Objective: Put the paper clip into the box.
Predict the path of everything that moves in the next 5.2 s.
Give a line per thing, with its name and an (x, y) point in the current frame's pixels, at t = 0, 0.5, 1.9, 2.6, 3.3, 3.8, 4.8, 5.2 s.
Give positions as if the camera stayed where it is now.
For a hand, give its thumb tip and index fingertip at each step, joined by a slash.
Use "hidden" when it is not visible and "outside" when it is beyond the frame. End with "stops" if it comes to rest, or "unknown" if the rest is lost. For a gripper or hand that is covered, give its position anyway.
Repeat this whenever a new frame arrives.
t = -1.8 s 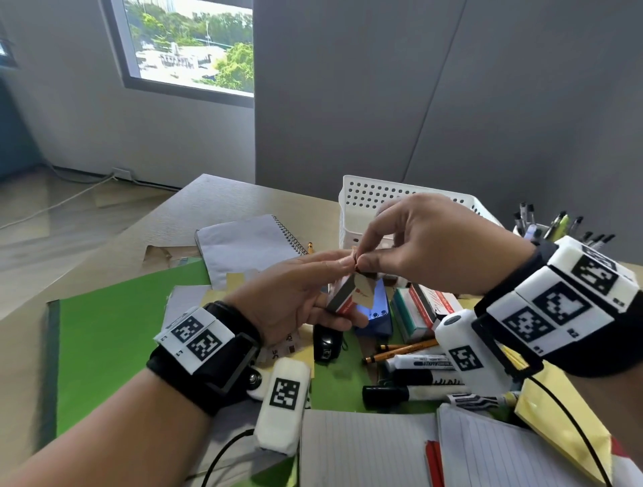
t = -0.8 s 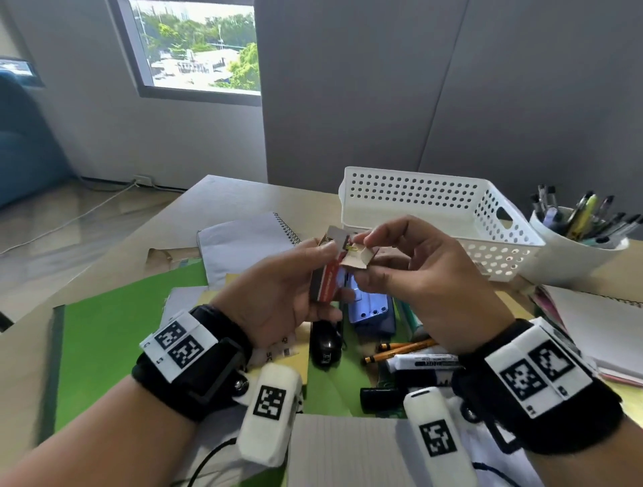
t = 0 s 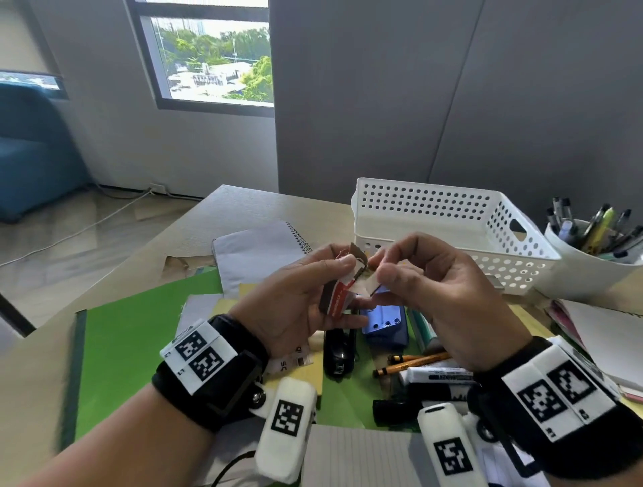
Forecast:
small red paper clip box: (345, 285) (348, 286) (342, 296) (336, 294) (342, 303) (354, 292) (336, 299) (337, 310)
left hand: (355, 263)/(370, 261) (347, 276)/(373, 267) (345, 281)/(384, 276) (336, 274)/(373, 272) (360, 273)/(382, 273) (359, 282)/(384, 267) (345, 275)/(373, 273) (351, 282)/(375, 284)
right hand: (379, 277)/(383, 273) (375, 288)/(376, 275) (364, 285)/(362, 280) (365, 303)/(360, 254) (373, 292)/(356, 275) (384, 287)/(372, 278) (381, 307)/(375, 296) (382, 315)/(376, 304)

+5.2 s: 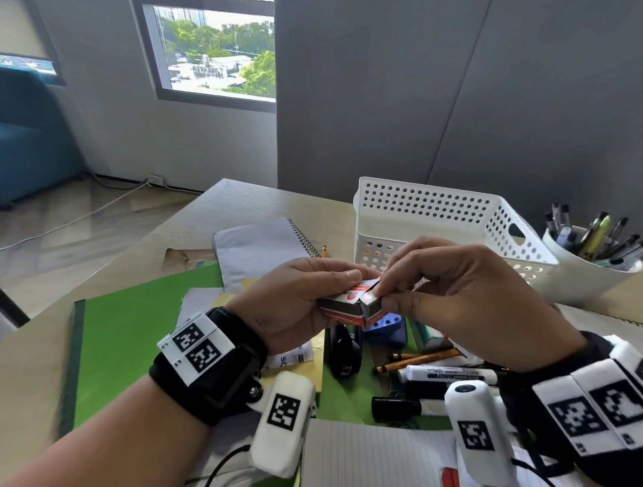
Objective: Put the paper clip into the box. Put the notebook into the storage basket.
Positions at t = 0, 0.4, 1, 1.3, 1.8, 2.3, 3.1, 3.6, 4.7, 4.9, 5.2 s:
small red paper clip box: (354, 303) (356, 313) (359, 324) (368, 308) (360, 246) (344, 242) stops
small green spiral notebook: (261, 250) (261, 250) (261, 250) (261, 250) (261, 250) (270, 249) (277, 247) (331, 145) (528, 175) (501, 188) (490, 175)
left hand: (354, 279)/(377, 281) (358, 284)/(381, 290) (365, 295)/(386, 303) (373, 288)/(396, 289) (363, 238)/(346, 213) (356, 222)/(341, 227) (240, 252)/(230, 244) (305, 91)/(314, 89) (519, 172)/(505, 127) (509, 186)/(489, 146) (391, 165)/(416, 109)
right hand: (384, 312)/(380, 301) (387, 323)/(384, 324) (379, 319)/(381, 309) (389, 296)/(391, 290) (476, 241)/(469, 242) (476, 246)/(467, 251) (475, 245)/(468, 252) (513, 201)/(507, 196) (540, 186)/(504, 164) (507, 203)/(491, 181) (564, 190)/(588, 154)

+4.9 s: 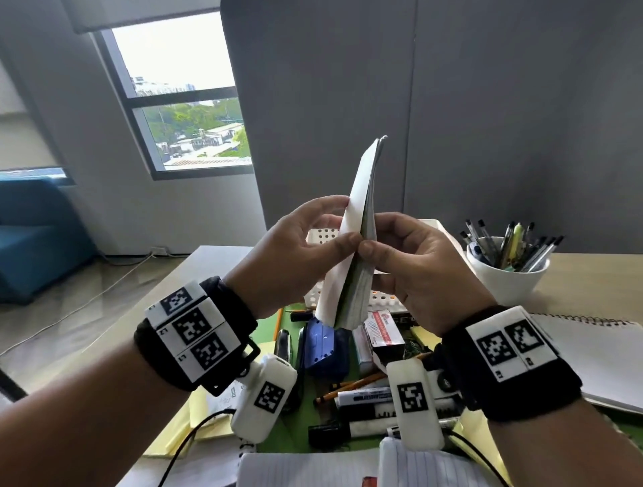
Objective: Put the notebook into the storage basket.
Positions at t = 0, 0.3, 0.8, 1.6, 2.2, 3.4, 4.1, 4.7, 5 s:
small green spiral notebook: (352, 236) (352, 224) (342, 201) (371, 216) (373, 258) (373, 258) (360, 258) (375, 230) (376, 238)
blue hole punch: (325, 348) (325, 348) (325, 348) (325, 348) (325, 348) (320, 236) (316, 236) (332, 253) (347, 269)
left hand: (361, 233)/(354, 201) (286, 227)/(295, 183) (297, 203)/(311, 171) (335, 194)/(350, 195) (319, 243)/(310, 242) (316, 242)/(331, 219) (309, 249)/(311, 209) (333, 243)/(341, 233) (350, 264)/(332, 267)
right hand: (363, 245)/(357, 228) (421, 223)/(425, 195) (429, 179)/(366, 201) (416, 267)/(415, 279) (401, 275)/(408, 289) (390, 237)/(395, 239) (397, 258)/(410, 262) (413, 230)/(407, 220) (404, 239)/(405, 238)

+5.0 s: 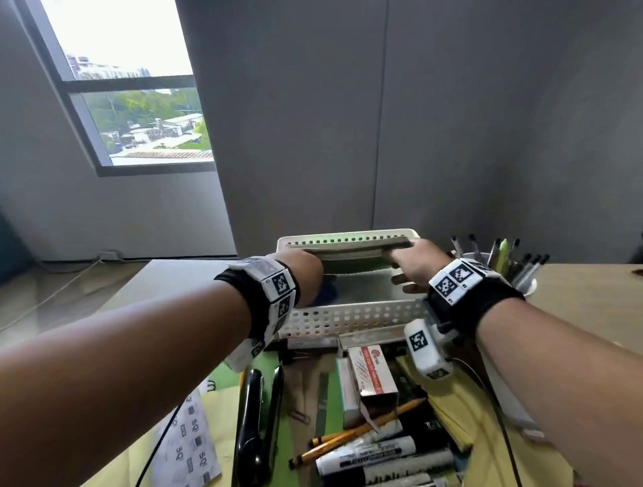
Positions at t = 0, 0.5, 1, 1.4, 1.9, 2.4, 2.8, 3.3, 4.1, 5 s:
small green spiral notebook: (357, 256) (355, 247) (358, 250) (361, 251) (369, 244) (368, 245) (355, 244) (338, 236) (351, 269) (351, 269)
black stapler: (258, 427) (258, 427) (271, 411) (295, 229) (320, 268) (325, 280) (317, 288) stops
yellow sticky pad with patterned backing: (186, 444) (186, 444) (186, 444) (186, 444) (186, 444) (186, 444) (186, 444) (186, 444) (186, 444) (296, 305)
left hand: (328, 285)/(307, 288) (300, 279)/(288, 282) (292, 399)/(260, 401) (314, 233)/(305, 226) (324, 276)/(319, 256) (308, 278)/(320, 270) (318, 240)/(300, 239) (285, 218)/(278, 219) (260, 295)/(223, 290) (284, 297)/(272, 284)
right hand: (385, 256)/(386, 254) (391, 239)/(398, 257) (396, 235)/(400, 250) (398, 229)/(398, 246) (407, 228)/(408, 241) (404, 230)/(404, 242) (383, 240)/(383, 242) (382, 240)/(390, 227) (375, 242)/(373, 247) (312, 310)/(310, 300)

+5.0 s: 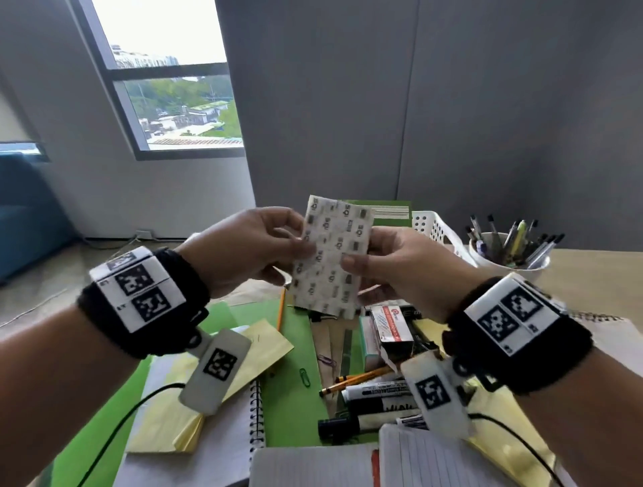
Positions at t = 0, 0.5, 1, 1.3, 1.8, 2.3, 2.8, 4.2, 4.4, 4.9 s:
yellow sticky pad with patterned backing: (333, 256) (403, 264) (403, 243) (381, 248) (390, 239) (409, 231) (390, 232) (412, 246) (409, 255) (399, 263)
thin yellow sticky pad: (257, 351) (267, 337) (335, 297) (362, 301) (353, 271) (366, 248) (385, 286) (407, 252) (404, 259) (395, 266)
left hand: (321, 251)/(310, 243) (263, 366)/(264, 323) (335, 277)/(343, 278) (367, 262)/(379, 256) (344, 238)/(352, 228) (349, 225)/(357, 214) (366, 232)/(376, 213) (402, 232)/(412, 226) (395, 230)/(402, 235) (386, 254)/(386, 253)
right hand: (344, 262)/(341, 257) (411, 266)/(407, 251) (412, 262)/(411, 236) (398, 274)/(391, 237) (416, 282)/(396, 233) (435, 256)/(421, 226) (403, 265)/(406, 232) (475, 268)/(454, 264) stops

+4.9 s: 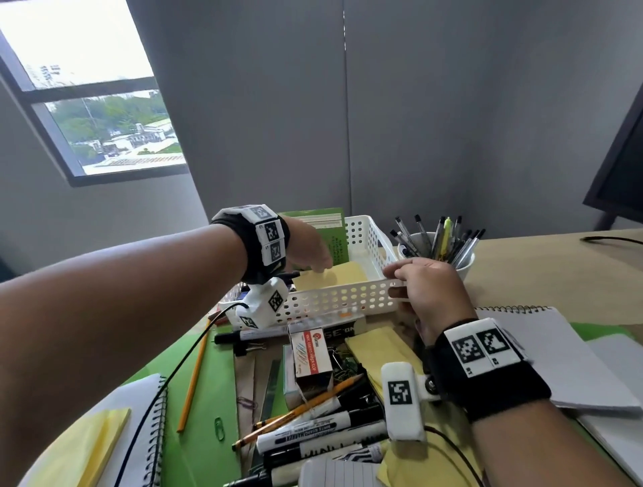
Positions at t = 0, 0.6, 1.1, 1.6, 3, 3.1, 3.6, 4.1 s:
yellow sticky note pad: (379, 350) (379, 350) (379, 350) (379, 350) (267, 316) (273, 314) (317, 232) (347, 257)
left hand: (316, 269)/(319, 267) (334, 261)/(326, 273) (218, 318)/(223, 323) (213, 323)/(219, 316) (235, 367)/(257, 335) (240, 360)/(255, 329) (220, 330)/(230, 310) (226, 331)/(236, 315)
right hand: (402, 273)/(379, 272) (397, 273)/(379, 277) (348, 280)/(341, 274) (390, 324)/(391, 328) (254, 309)/(268, 277) (266, 320)/(271, 257) (324, 203)/(308, 202) (358, 239)/(349, 232)

